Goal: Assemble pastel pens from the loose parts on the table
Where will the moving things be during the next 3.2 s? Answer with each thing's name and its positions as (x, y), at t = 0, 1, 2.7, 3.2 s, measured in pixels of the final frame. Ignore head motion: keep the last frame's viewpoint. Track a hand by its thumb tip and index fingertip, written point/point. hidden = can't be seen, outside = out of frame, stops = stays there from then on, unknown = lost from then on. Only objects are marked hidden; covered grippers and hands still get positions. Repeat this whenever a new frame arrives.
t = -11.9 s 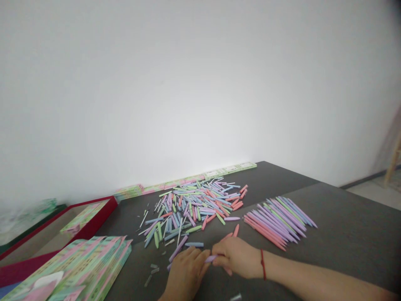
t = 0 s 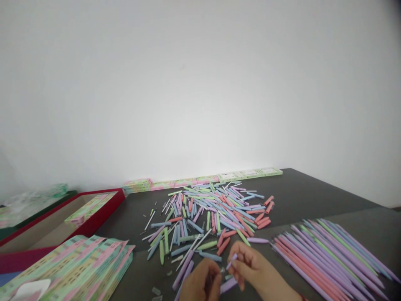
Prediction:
thin purple pen insert: (232, 262) (225, 270) (227, 283) (227, 284)
left hand: (217, 276)/(218, 283) (216, 277)/(219, 284) (221, 283)/(223, 291) (222, 285)/(225, 293)
right hand: (228, 262)/(232, 266) (228, 271)/(222, 275) (228, 285)/outside (227, 281)/outside

